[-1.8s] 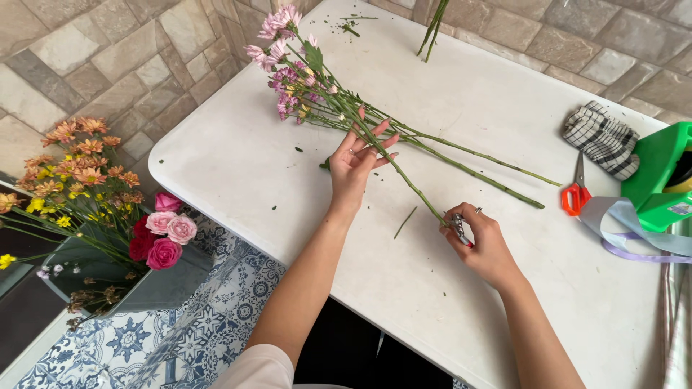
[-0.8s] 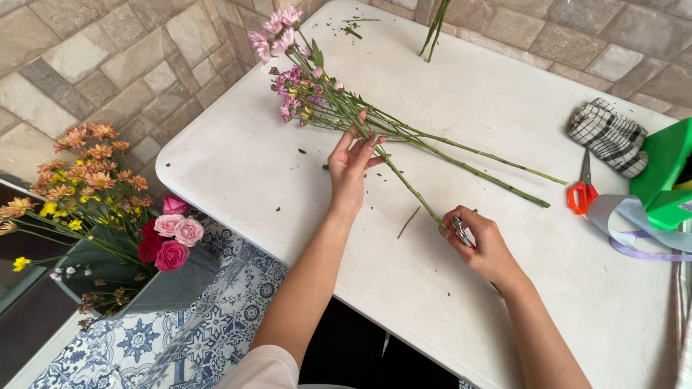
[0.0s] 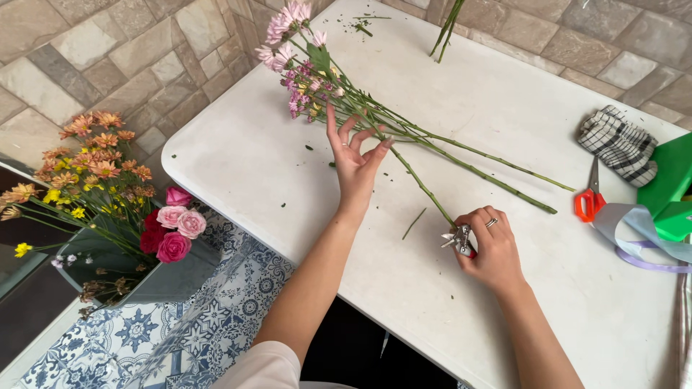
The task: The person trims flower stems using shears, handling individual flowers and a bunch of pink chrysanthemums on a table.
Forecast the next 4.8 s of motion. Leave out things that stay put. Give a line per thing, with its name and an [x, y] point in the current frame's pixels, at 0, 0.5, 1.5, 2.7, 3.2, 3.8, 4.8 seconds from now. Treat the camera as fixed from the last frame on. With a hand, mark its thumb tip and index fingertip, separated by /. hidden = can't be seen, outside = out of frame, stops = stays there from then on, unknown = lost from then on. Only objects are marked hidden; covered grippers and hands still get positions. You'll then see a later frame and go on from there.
red-handled pruning shears: [463, 240] [462, 237] [474, 134] [365, 93] [368, 97] [439, 142] [498, 263]
long pink chrysanthemum stem: [382, 140] [381, 144] [372, 149] [376, 142] [383, 147] [383, 149] [376, 160]
left hand: [388, 141]/[332, 107] [372, 136]/[354, 115] [376, 134]/[369, 115] [377, 132]/[366, 110] [380, 135]/[364, 112] [373, 134]/[368, 110] [367, 130]/[365, 116]
right hand: [458, 232]/[457, 230] [465, 232]/[462, 224] [469, 149]/[490, 130] [381, 96]/[384, 79] [384, 93]/[389, 89] [421, 155]/[431, 145] [499, 265]/[490, 253]

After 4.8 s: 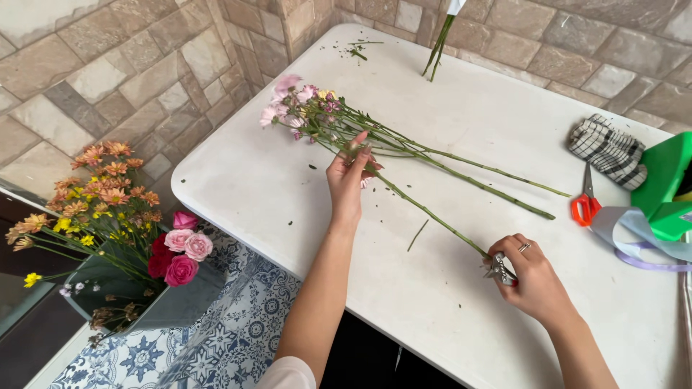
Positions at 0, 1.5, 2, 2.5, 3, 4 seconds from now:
red-handled pruning shears: [501, 269] [491, 198] [527, 216] [504, 232] [512, 237] [521, 234]
long pink chrysanthemum stem: [378, 176] [403, 143] [412, 146] stops
short pink single-bloom sprig: [365, 179] [365, 179] [364, 179] [416, 194] [480, 213] [498, 209]
left hand: [368, 148]/[365, 135] [367, 124]/[360, 126] [370, 179]/[375, 175] [436, 188]/[461, 182] [477, 232]/[491, 223] [487, 232]/[498, 209]
right hand: [502, 272]/[492, 260] [492, 206]/[496, 187] [512, 215]/[525, 203] [480, 221]/[472, 218] [491, 223]/[480, 223] [523, 234]/[533, 229]

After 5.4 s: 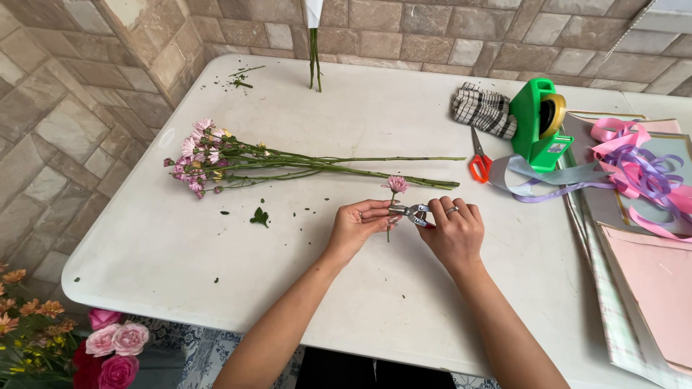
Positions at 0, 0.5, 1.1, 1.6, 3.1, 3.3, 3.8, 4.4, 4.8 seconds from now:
left hand: [392, 221]/[393, 202] [391, 217]/[391, 200] [395, 223]/[394, 208] [392, 223]/[392, 209] [381, 209]/[385, 190] [381, 209]/[386, 191] [390, 216]/[394, 198] stops
right hand: [428, 213]/[433, 212] [426, 215]/[433, 212] [424, 213]/[433, 212] [419, 214]/[432, 218] [411, 233]/[419, 222] [416, 227]/[426, 216] [424, 216]/[433, 207] [425, 217]/[433, 212] [420, 221]/[431, 218]

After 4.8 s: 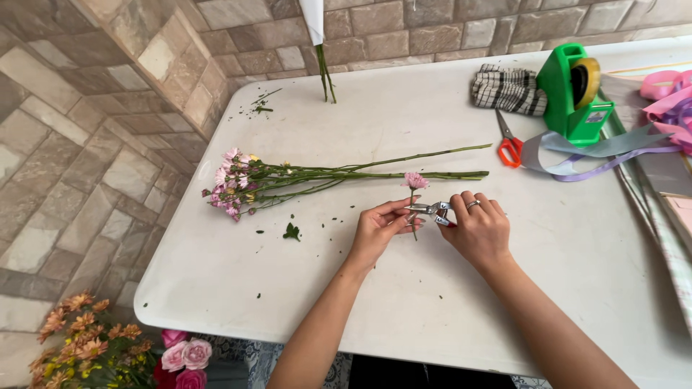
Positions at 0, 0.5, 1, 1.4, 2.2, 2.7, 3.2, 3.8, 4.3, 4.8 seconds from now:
red-handled pruning shears: [441, 212] [442, 215] [430, 225] [424, 230] [423, 228] [429, 219] [455, 217] [472, 213] [468, 216] [467, 217]
short pink single-bloom sprig: [413, 196] [408, 192] [371, 190] [334, 194] [270, 207] [272, 213] stops
left hand: [413, 218]/[414, 197] [410, 214]/[409, 194] [382, 203]/[379, 194] [346, 197]/[346, 194] [290, 201]/[295, 203] [341, 195]/[339, 200] [455, 263]/[439, 206] [475, 270]/[451, 246] [466, 264]/[459, 255] [468, 269]/[462, 253]
right hand: [446, 215]/[457, 211] [441, 216]/[454, 212] [417, 240]/[436, 215] [412, 239]/[428, 221] [412, 238]/[427, 220] [420, 229]/[431, 214] [455, 192]/[437, 207] [484, 182]/[462, 206] [477, 182]/[457, 213] [471, 184]/[453, 218]

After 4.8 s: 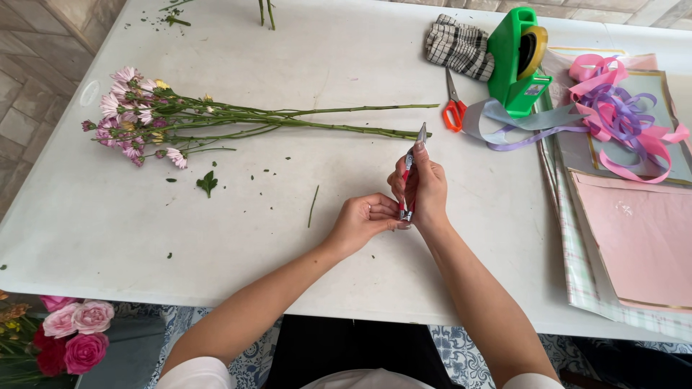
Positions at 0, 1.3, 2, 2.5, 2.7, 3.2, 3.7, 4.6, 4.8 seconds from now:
red-handled pruning shears: [412, 175] [412, 177] [416, 177] [403, 181] [402, 177] [394, 166] [376, 152] [472, 91] [486, 84]
left hand: [405, 227]/[402, 211] [404, 228]/[396, 215] [406, 224]/[399, 216] [400, 221]/[391, 218] [402, 219]/[391, 213] [396, 216]/[391, 201] [384, 196]/[381, 181] [373, 184]/[370, 180] [375, 185]/[370, 182]
right hand: [421, 141]/[398, 175] [414, 153]/[394, 181] [421, 153]/[399, 182] [402, 156]/[385, 188] [400, 153]/[378, 178] [420, 142]/[372, 145] [374, 169]/[368, 160] [476, 94]/[481, 92] [488, 90]/[491, 90]

